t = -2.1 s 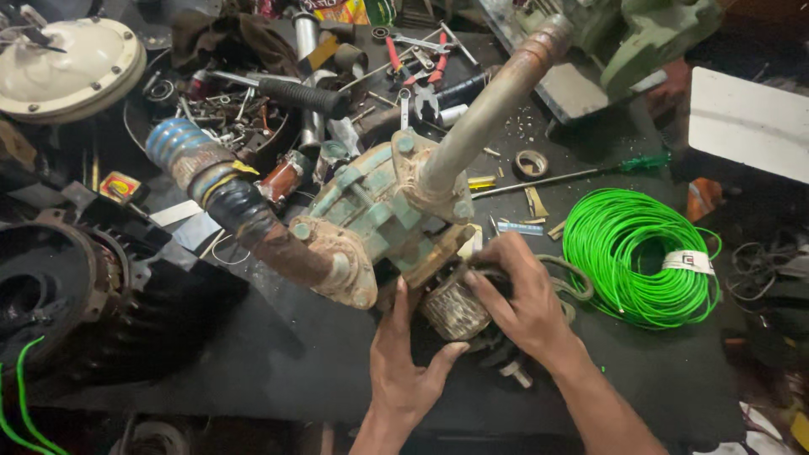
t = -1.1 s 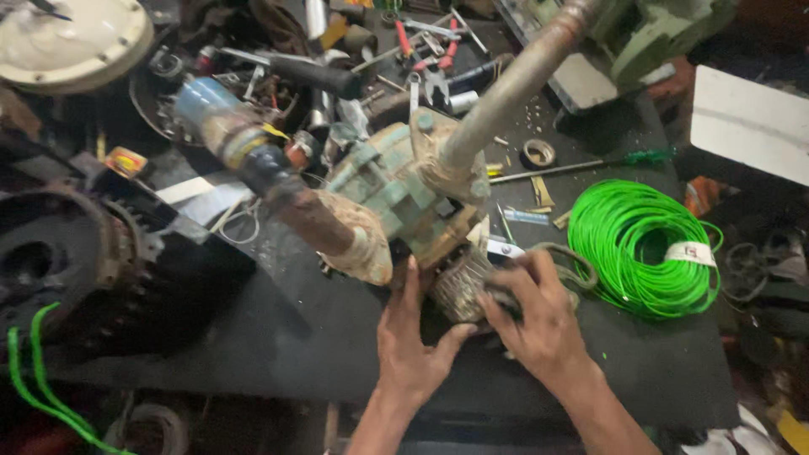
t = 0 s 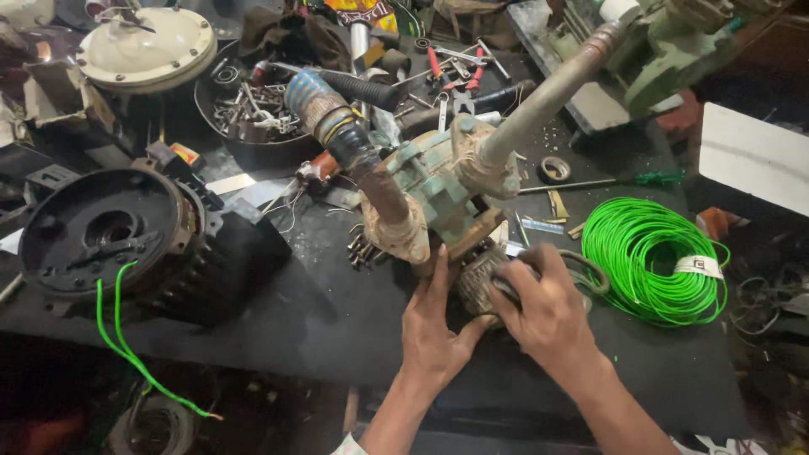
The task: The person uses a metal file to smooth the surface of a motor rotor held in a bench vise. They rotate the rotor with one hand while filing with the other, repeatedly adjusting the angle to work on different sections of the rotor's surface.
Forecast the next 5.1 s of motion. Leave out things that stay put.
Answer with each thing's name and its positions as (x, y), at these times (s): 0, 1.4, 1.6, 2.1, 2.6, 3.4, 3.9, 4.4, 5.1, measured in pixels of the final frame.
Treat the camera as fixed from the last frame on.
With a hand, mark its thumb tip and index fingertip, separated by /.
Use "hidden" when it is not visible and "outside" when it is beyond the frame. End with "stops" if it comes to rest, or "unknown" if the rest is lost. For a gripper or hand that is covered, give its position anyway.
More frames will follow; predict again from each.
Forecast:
green pump assembly with pipes and rotor: (437, 195) (445, 199) (442, 198) (448, 201) (441, 200) (447, 207) (446, 209) (442, 208) (435, 214)
small dark metal ring tool: (509, 286) (517, 309) (495, 282) (518, 318) (494, 287) (508, 313) (483, 289) (499, 309) (497, 309)
left hand: (488, 320)/(437, 245) (492, 319)/(438, 243) (492, 321)/(440, 245) (493, 321)/(440, 242) (487, 322)/(438, 243) (489, 325)/(438, 244) (487, 328)/(439, 247) (493, 337)/(437, 248) (448, 334)/(404, 245)
right hand: (497, 297)/(505, 276) (493, 300)/(505, 283) (489, 301)/(500, 281) (488, 312)/(496, 290) (485, 305)/(499, 289) (482, 305)/(492, 287) (475, 302)/(483, 284) (479, 311)/(486, 292) (479, 307)/(487, 289)

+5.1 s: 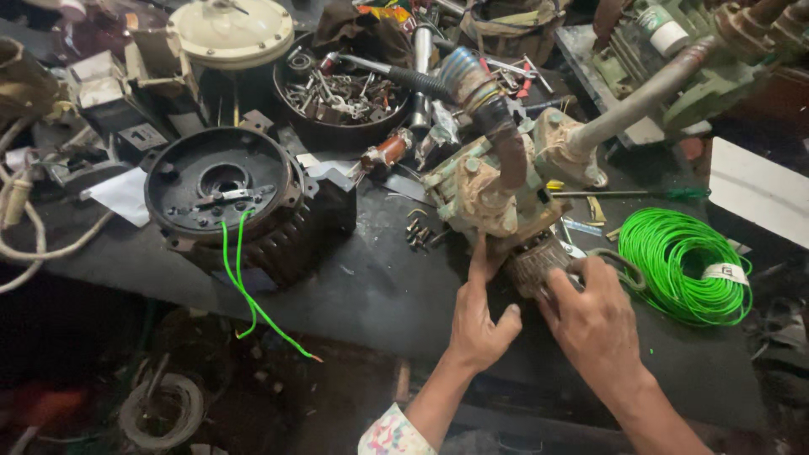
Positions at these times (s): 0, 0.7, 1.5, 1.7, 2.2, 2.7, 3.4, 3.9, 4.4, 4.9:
green pump assembly with pipes and rotor: (512, 197) (503, 193) (506, 193) (505, 193) (504, 188) (506, 183) (506, 186) (507, 182) (504, 185) (502, 188)
small dark metal ring tool: (557, 289) (537, 271) (588, 284) (629, 323) (624, 332) (620, 332) (618, 318) (573, 280) (574, 275) (577, 268)
left hand: (515, 307)/(479, 224) (494, 302)/(471, 224) (519, 295)/(463, 224) (535, 300)/(475, 228) (539, 299)/(498, 236) (548, 295)/(518, 224) (542, 292)/(500, 226) stops
right hand: (538, 288)/(550, 270) (525, 282)/(536, 271) (559, 276)/(582, 262) (604, 315)/(629, 306) (601, 322)/(624, 314) (599, 326)/(625, 314) (598, 313)/(616, 298) (556, 280)/(576, 264) (559, 276)/(575, 258) (556, 258)/(568, 245)

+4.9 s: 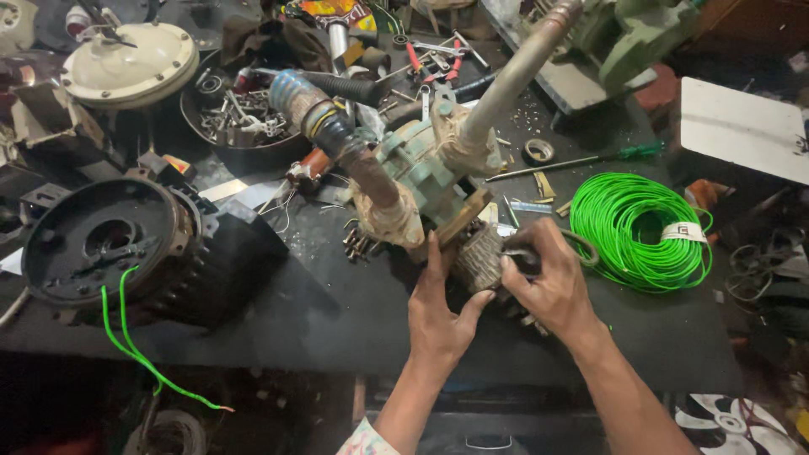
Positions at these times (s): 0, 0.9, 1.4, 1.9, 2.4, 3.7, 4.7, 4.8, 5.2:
small dark metal ring tool: (522, 259) (506, 246) (509, 260) (504, 275) (503, 276) (501, 278) (495, 283) (498, 292) (484, 275)
left hand: (490, 290)/(427, 229) (491, 293)/(430, 230) (488, 289)/(429, 230) (487, 293)/(429, 232) (489, 292)/(430, 233) (489, 298)/(428, 228) (488, 306)/(429, 229) (491, 310)/(433, 233) (499, 317)/(432, 232)
right hand: (499, 252)/(511, 235) (493, 238)/(505, 223) (497, 268)/(509, 244) (488, 271)/(500, 254) (485, 270)/(499, 249) (485, 281)/(495, 261) (477, 283)/(488, 264) stops

